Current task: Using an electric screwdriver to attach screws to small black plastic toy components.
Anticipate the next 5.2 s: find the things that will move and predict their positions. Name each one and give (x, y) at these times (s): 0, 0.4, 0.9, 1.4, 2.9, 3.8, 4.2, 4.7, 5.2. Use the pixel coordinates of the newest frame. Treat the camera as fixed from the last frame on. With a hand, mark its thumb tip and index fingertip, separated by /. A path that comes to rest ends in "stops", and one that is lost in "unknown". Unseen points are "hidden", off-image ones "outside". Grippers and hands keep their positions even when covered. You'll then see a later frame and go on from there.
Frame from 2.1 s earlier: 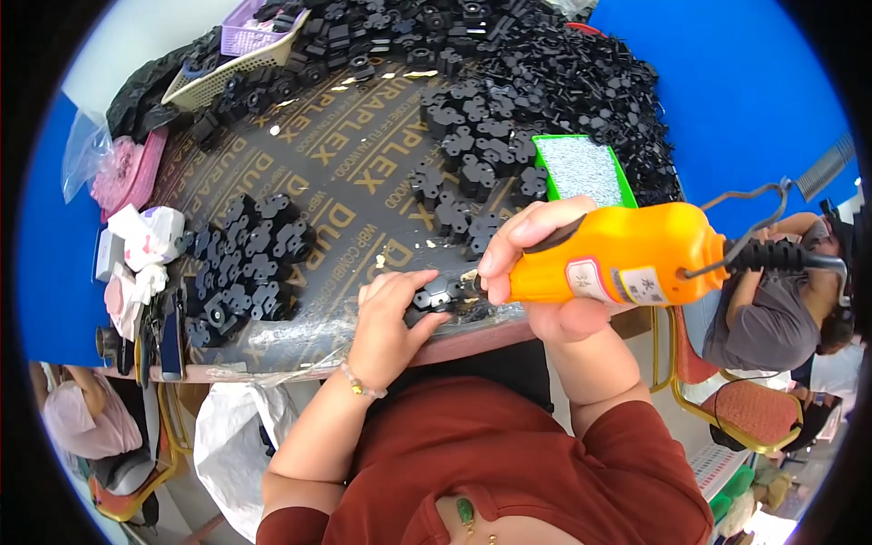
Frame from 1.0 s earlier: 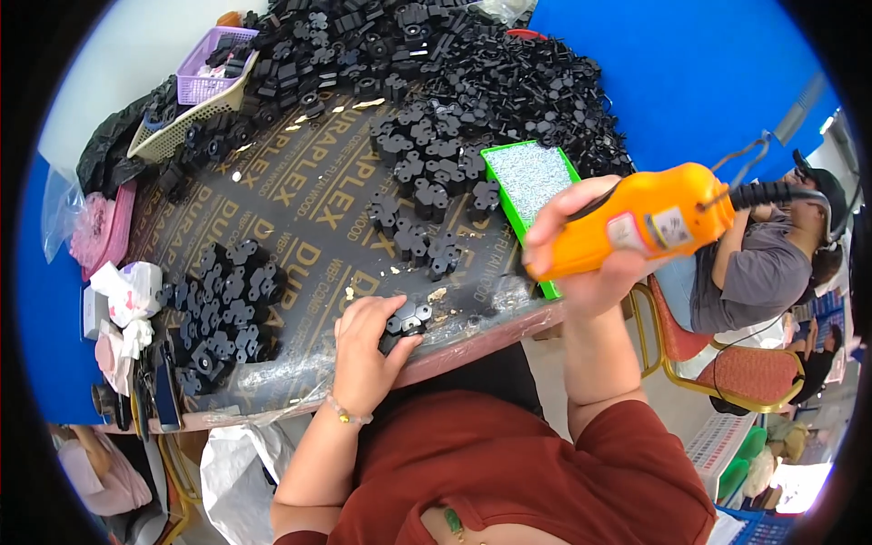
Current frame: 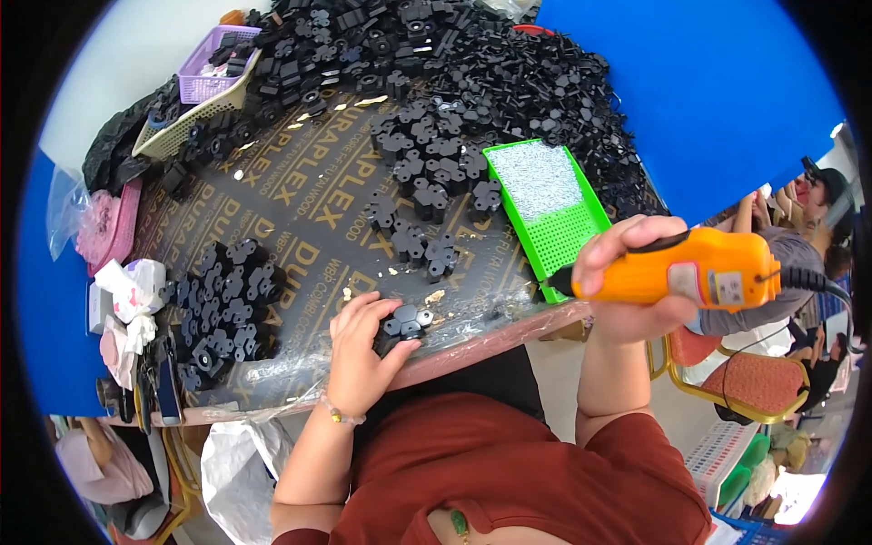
orange electric screwdriver: (674, 270) (490, 278) (431, 282) (422, 283) (648, 217) (543, 258) (524, 242) (490, 230) (650, 212)
black plastic toy component: (410, 243) (410, 243) (410, 243) (410, 243) (410, 311) stops
left hand: (413, 346)/(395, 306) (417, 343)/(399, 304) (421, 343)/(403, 308) (417, 342)/(402, 303) (417, 329)/(393, 296) (419, 328)/(407, 290) stops
right hand: (694, 321)/(627, 227) (493, 353)/(404, 271) (409, 349)/(373, 280) (431, 343)/(372, 276) (645, 229)/(617, 193) (544, 328)/(457, 232) (504, 301)/(436, 234) (425, 274)/(415, 241) (642, 230)/(603, 186)

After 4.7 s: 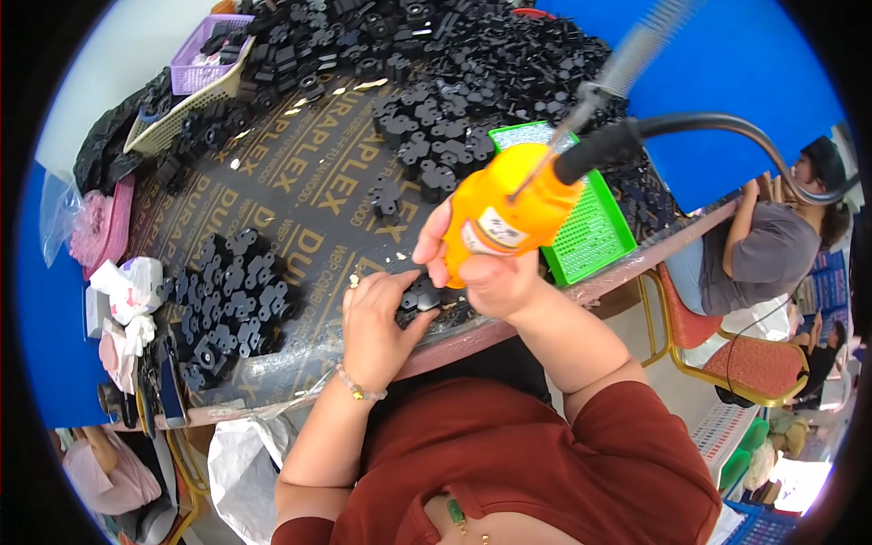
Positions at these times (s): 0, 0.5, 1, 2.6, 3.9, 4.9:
orange electric screwdriver: (511, 211) (664, 196) (664, 211) (443, 245) (668, 214) (686, 217)
black plastic toy component: (421, 297) (432, 291) (440, 289) (395, 316) hidden hidden
black plastic toy component: (386, 199) (386, 199) (386, 199) (386, 199) (402, 252) (411, 288)
left hand: (430, 315)/(417, 278) (431, 313)/(418, 272) (427, 317)/(411, 268) (440, 312)/(420, 274) (395, 271)/(393, 239) (425, 305)/(404, 269)
right hand: (448, 257)/(433, 224) (659, 213)/(617, 169) (662, 228)/(633, 184) (417, 326)/(385, 261) (669, 227)/(642, 187) (692, 238)/(660, 187)

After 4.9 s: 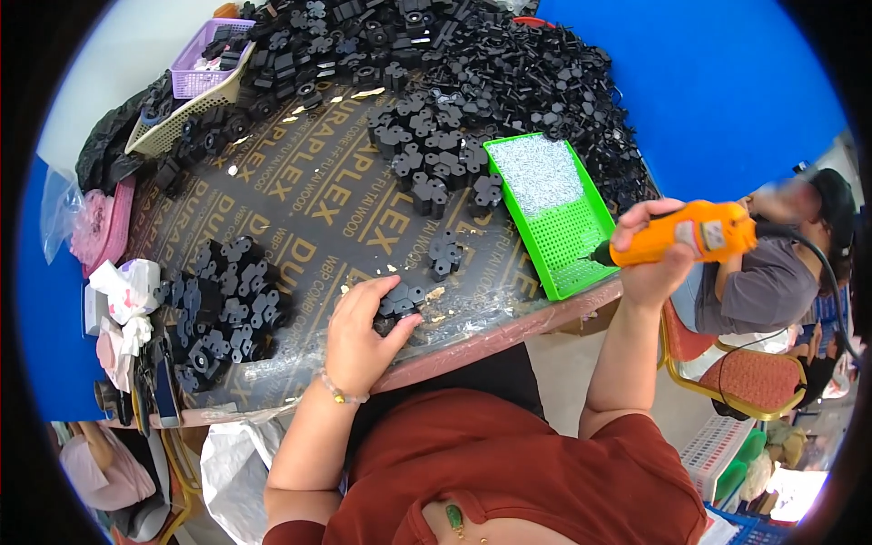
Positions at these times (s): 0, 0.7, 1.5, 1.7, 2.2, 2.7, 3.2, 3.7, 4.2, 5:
orange electric screwdriver: (681, 234) (516, 231) (642, 243) (665, 219) (666, 224) (568, 270) (447, 252) (413, 257) (676, 258) (664, 219)
black plastic toy component: (444, 253) (444, 253) (444, 253) (444, 253) (444, 253) (444, 253) (444, 253) (444, 253) (444, 253) (412, 298)
left hand: (414, 319)/(394, 282) (418, 321)/(402, 283) (426, 324)/(410, 286) (424, 321)/(405, 285) (418, 324)/(398, 281) (423, 323)/(405, 283) (426, 324)/(407, 289) (432, 323)/(411, 287) (244, 298)/(200, 276) (411, 322)/(415, 267)
right hand: (686, 258)/(655, 203) (508, 293)/(433, 226) (665, 286)/(588, 208) (667, 239)/(632, 191) (662, 237)/(641, 198) (602, 347)/(479, 244) (444, 317)/(380, 255) (375, 312)/(362, 262) (727, 297)/(657, 218) (664, 223)/(640, 192)

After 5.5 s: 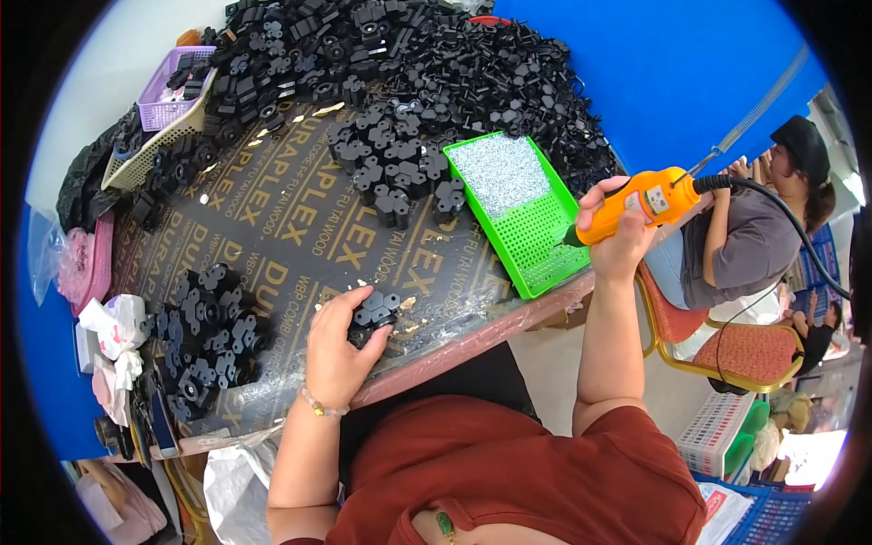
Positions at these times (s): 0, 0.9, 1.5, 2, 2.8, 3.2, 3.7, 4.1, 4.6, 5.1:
orange electric screwdriver: (603, 212) (490, 244) (426, 234) (615, 200) (633, 192) (667, 218) (445, 248) (371, 256) (516, 309) (641, 252)
black plastic toy component: (377, 312) (379, 310) (380, 315) (387, 309) (385, 308) (384, 306) (382, 310) (384, 317) (358, 333) hidden
left hand: (383, 331)/(367, 292) (389, 332)/(374, 291) (391, 332)/(377, 292) (392, 331)/(377, 289) (387, 330)/(374, 287) (390, 328)/(373, 286) (394, 330)/(376, 290) (399, 329)/(380, 298) (360, 351)/(340, 320) (333, 281)/(294, 223)

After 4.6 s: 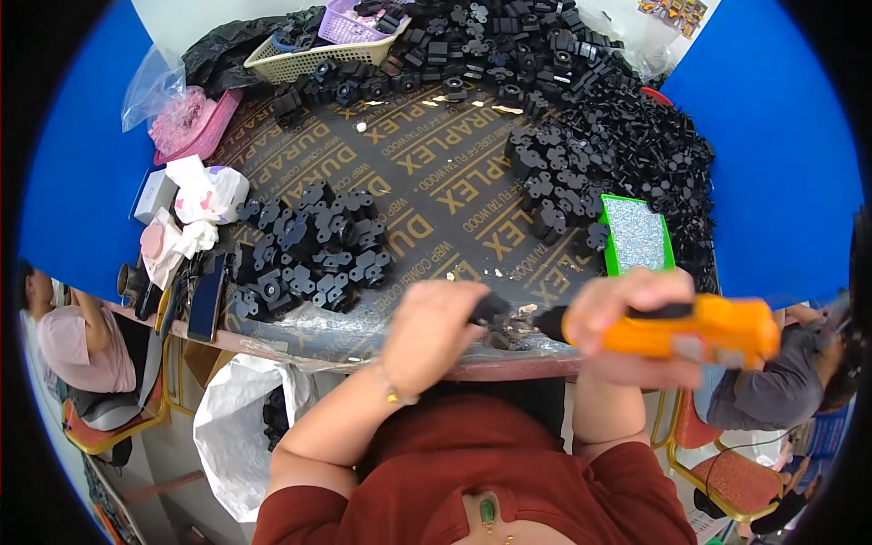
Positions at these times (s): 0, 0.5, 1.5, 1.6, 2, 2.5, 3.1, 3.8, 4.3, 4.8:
orange electric screwdriver: (681, 331) (727, 336) (729, 290) (728, 290) (746, 299) (641, 222) (586, 206) (722, 248) (727, 258) (658, 251)
black plastic toy component: hidden (548, 186) (502, 262) (494, 266) (490, 268) (488, 267) (494, 269) (495, 277) (502, 273) (503, 272)
left hand: (478, 328)/(479, 294) (487, 258)/(486, 194) (493, 289)/(497, 264) (489, 279)/(492, 252) (487, 284)/(482, 250) (492, 287)/(487, 256) (495, 287)/(489, 256) (460, 284)/(504, 258) (484, 292)/(498, 251) (493, 295)/(498, 256)
right hand: (690, 368)/(638, 288) (744, 375)/(719, 303) (727, 289)/(716, 265) (727, 288)/(716, 264) (755, 298)/(736, 269) (636, 250)/(580, 195) (524, 223)/(527, 203) (720, 240)/(707, 224) (729, 254)/(714, 235) (660, 288)/(595, 220)

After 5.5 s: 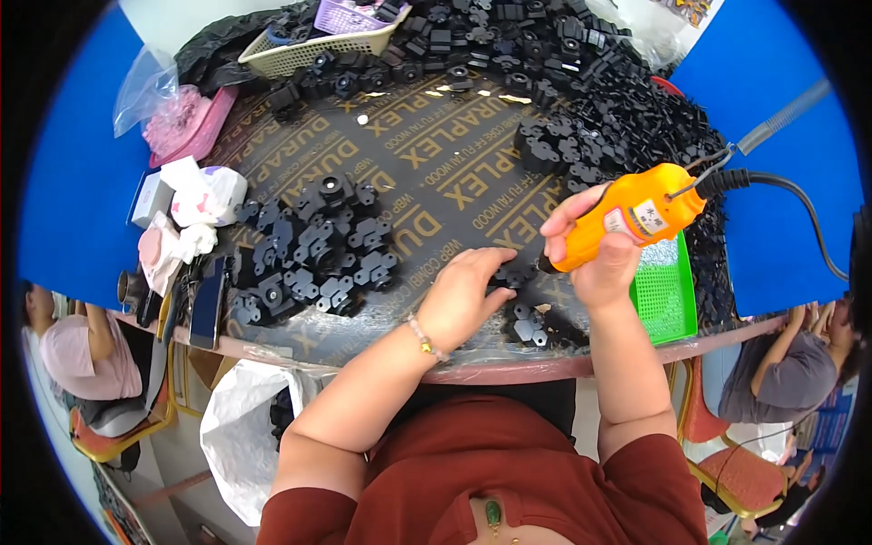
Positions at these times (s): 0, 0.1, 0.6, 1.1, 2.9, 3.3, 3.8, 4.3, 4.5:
orange electric screwdriver: (624, 218) (627, 222) (710, 360) (763, 320) (669, 255) (677, 275) (741, 280) (754, 286) (743, 283)
black plastic toy component: (512, 275) (516, 276) (459, 269) hidden hidden hidden hidden hidden hidden
black plastic toy component: (529, 326) (529, 326) (529, 326) (529, 326) (535, 293) stops
left hand: (508, 295)/(511, 255) (510, 297)/(512, 258) (438, 292)/(443, 251) (515, 346)/(499, 270) (531, 317)/(543, 275) (533, 320)/(542, 278) (538, 316)/(549, 276) stops
right hand: (623, 243)/(572, 204) (633, 243)/(581, 206) (723, 439)/(689, 323) (775, 327)/(757, 279) (663, 288)/(607, 242) (668, 291)/(618, 253) (740, 282)/(726, 254) (753, 288)/(737, 260) (744, 283)/(729, 258)

